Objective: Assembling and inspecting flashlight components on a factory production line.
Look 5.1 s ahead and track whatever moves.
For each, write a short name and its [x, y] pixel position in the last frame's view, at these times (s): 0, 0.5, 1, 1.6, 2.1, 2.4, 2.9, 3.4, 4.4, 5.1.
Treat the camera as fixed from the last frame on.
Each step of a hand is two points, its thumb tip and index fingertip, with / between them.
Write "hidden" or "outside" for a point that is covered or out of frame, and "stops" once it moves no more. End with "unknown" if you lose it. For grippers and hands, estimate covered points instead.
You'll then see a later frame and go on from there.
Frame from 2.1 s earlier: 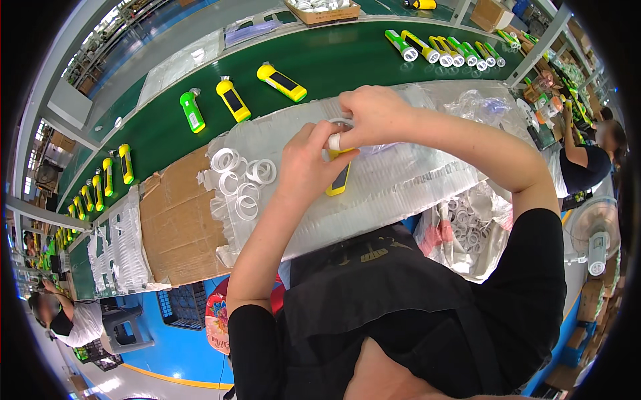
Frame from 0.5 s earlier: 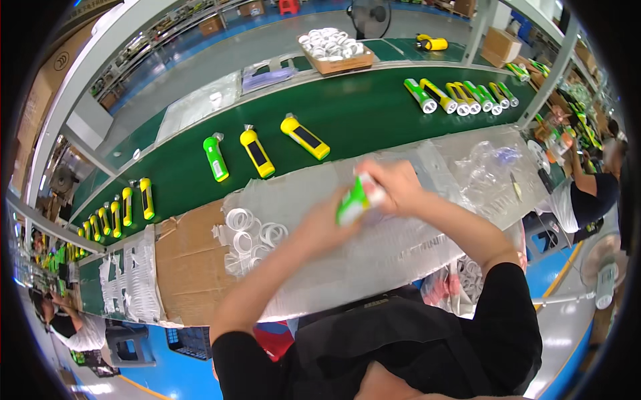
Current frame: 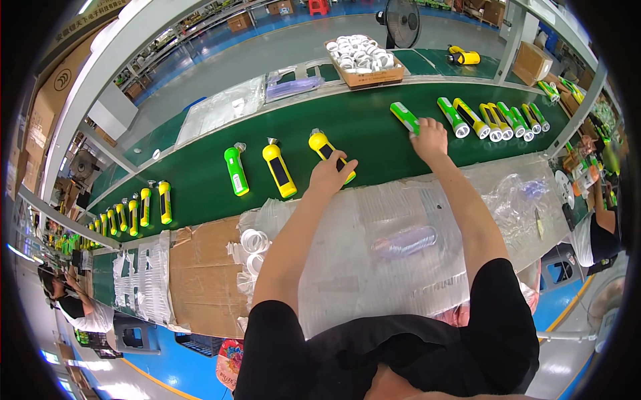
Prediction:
green and yellow flashlight: [407, 120] [425, 143] stops
yellow and green flashlight: [330, 156] [385, 272] [368, 326] [422, 316] [425, 309] [418, 313] [381, 326] [335, 329] [303, 281] [314, 296]
white plastic ring: [418, 195] [438, 157] stops
white plastic ring: hidden hidden hidden hidden hidden hidden hidden hidden [272, 270] [313, 273]
stack of clear lenses: [406, 241] [406, 241] [406, 241] [425, 237] [391, 247] stops
left hand: [357, 163]/[343, 160] [333, 230]/[340, 219] [358, 293]/[373, 282] [425, 254]/[437, 228] [358, 262]/[353, 224] [351, 263]/[349, 236] [360, 298]/[373, 276] [330, 295]/[340, 276] [303, 274]/[294, 255] [337, 268]/[320, 253]
right hand: [410, 130]/[422, 123] [386, 225]/[365, 227] [351, 302]/[342, 288] [432, 277]/[416, 265] [439, 265]/[413, 254] [427, 271]/[403, 258] [365, 299]/[355, 282] [337, 294]/[327, 282] [301, 260]/[296, 229] [342, 263]/[330, 246]

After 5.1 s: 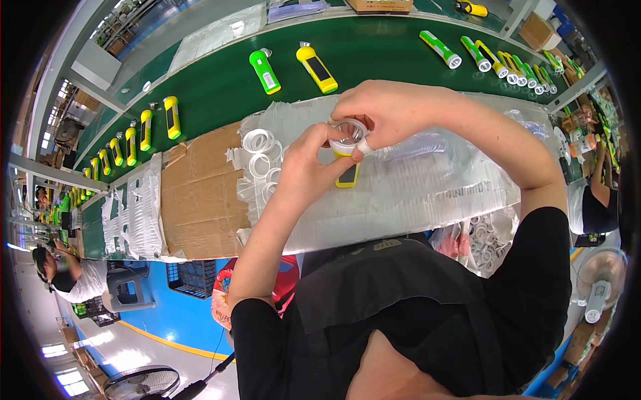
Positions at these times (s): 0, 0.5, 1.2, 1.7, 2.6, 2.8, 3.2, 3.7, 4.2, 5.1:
yellow and green flashlight: [347, 165] [343, 172] [370, 192] [399, 35] [436, 48] stops
yellow and green flashlight: [317, 69] [317, 69] [317, 69] [326, 64] [374, 202] [364, 215] [403, 197] [390, 202] [355, 206] [349, 166]
white plastic ring: [348, 135] [344, 137] [405, 159] [419, 42] [447, 59] stops
left hand: [358, 154]/[342, 135] [361, 150]/[344, 132] [381, 234]/[393, 191] [350, 86]/[336, 65] [339, 150]/[356, 151] [340, 188]/[356, 176] [366, 158]/[358, 131] [365, 185]/[375, 158] [341, 182]/[348, 160] [334, 160]/[329, 141]
right hand: [364, 148]/[353, 128] [353, 155]/[356, 120] [394, 178]/[378, 145] [413, 37]/[424, 37] [371, 191]/[343, 184] [344, 196]/[331, 178] [408, 160]/[389, 150] [376, 179]/[359, 170] [344, 179]/[329, 170] [333, 152]/[324, 131]

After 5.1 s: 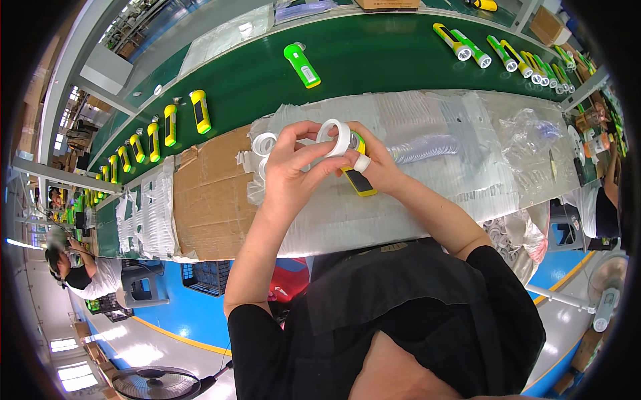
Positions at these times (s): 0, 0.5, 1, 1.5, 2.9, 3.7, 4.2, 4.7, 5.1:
yellow and green flashlight: [356, 170] [368, 171] [372, 173] [376, 167] [456, 46] stops
green and yellow flashlight: [301, 65] [301, 65] [301, 65] [301, 65] [387, 195] [409, 205] [404, 208] [371, 221] [356, 173]
white plastic ring: [334, 138] [369, 136] [375, 136] [398, 140] [468, 58] stops
left hand: [343, 161]/[337, 143] [374, 164]/[366, 134] [383, 158]/[366, 136] [382, 201]/[364, 119] [343, 117]/[376, 120] [378, 152]/[372, 129] [378, 180]/[384, 150] [352, 203]/[360, 176] [311, 171]/[313, 138]
right hand: [342, 153]/[332, 132] [382, 150]/[375, 118] [378, 148]/[400, 125] [396, 157]/[383, 118] [384, 157]/[357, 170] [416, 160]/[398, 149] [396, 174]/[382, 163] [352, 203]/[340, 188] [345, 152]/[334, 134]

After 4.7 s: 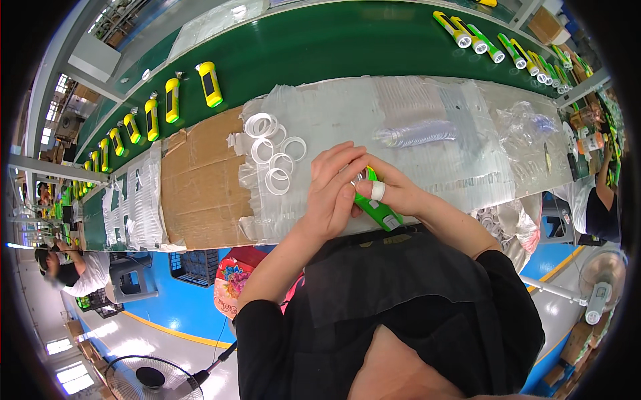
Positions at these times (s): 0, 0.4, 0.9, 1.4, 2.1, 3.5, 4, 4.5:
green and yellow flashlight: [377, 203] [359, 154] [362, 157] [371, 161] [378, 163] [378, 163] [379, 161] [358, 87]
white plastic ring: hidden hidden [340, 118] [359, 129] [382, 127] [384, 121] [388, 121] [371, 67]
left hand: [355, 184]/[363, 157] [308, 153]/[312, 118] [343, 141]/[336, 122] [362, 158]/[363, 127] [390, 152]/[380, 126] [395, 140]/[384, 119] [387, 147]/[384, 108] [366, 109]/[354, 77]
right hand: [355, 185]/[340, 170] [349, 130]/[336, 112] [347, 137]/[338, 117] [372, 139]/[365, 98] [390, 147]/[393, 119] [388, 148]/[390, 112] [386, 136]/[396, 103] [372, 61]/[365, 61]

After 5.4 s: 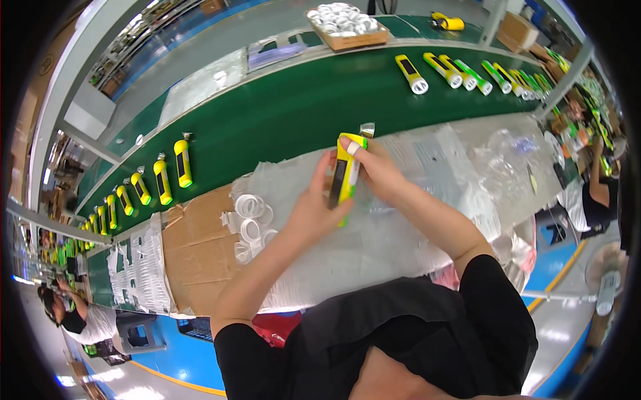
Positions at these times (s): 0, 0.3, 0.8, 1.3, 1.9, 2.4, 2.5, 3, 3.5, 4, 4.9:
yellow and green flashlight: [346, 175] [373, 264] [371, 284] [405, 267] [363, 281] [331, 245] [332, 241] [340, 247] [347, 247] [353, 241] [357, 232]
white plastic ring: hidden hidden hidden hidden hidden hidden hidden [315, 216] [333, 214] [355, 204] [356, 194]
left hand: [341, 192]/[316, 146] [352, 195]/[359, 174] [363, 255]/[375, 232] [365, 216]/[358, 189] [344, 256]/[354, 228] [300, 245]/[275, 225] [284, 254]/[261, 234] [332, 233]/[321, 219] [344, 235]/[336, 210] [362, 226]/[349, 201] [366, 212]/[350, 197]
right hand: [348, 135]/[343, 140] [366, 257]/[345, 235] [345, 257]/[336, 236] [406, 216]/[389, 205] [348, 253]/[336, 238] [331, 210]/[321, 192] [325, 213]/[319, 195] [325, 224]/[317, 200] [346, 222]/[339, 187] [369, 215]/[353, 186] [356, 207]/[371, 174]

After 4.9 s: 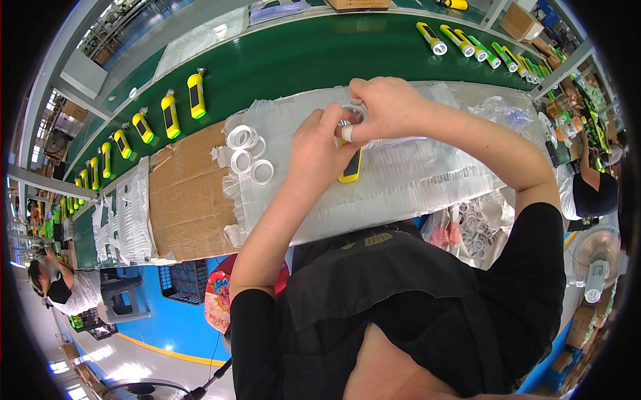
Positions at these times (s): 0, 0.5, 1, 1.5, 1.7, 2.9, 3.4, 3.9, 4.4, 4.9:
yellow and green flashlight: [351, 157] [353, 158] [354, 158] [349, 155] [357, 158] [433, 39] stops
yellow and green flashlight: [196, 96] [196, 96] [196, 96] [196, 96] [196, 96] [276, 67] [364, 176] [361, 203] [402, 183] [365, 193]
white plastic ring: [351, 117] [354, 117] [356, 117] [352, 118] [379, 115] [439, 50] stops
left hand: [359, 140]/[344, 120] [363, 138]/[348, 118] [365, 139]/[350, 119] [360, 139]/[347, 116] [360, 169]/[342, 101] [283, 88]/[272, 66] [339, 119]/[344, 96] [350, 186]/[362, 159] [356, 153]/[350, 126] [341, 177]/[349, 149]
right hand: [350, 132]/[365, 104] [356, 134]/[366, 102] [353, 129]/[372, 105] [355, 134]/[357, 111] [374, 129]/[365, 100] [344, 62]/[338, 63] [357, 174]/[336, 162] [329, 181]/[319, 171] [401, 144]/[383, 137] [346, 174]/[331, 164]

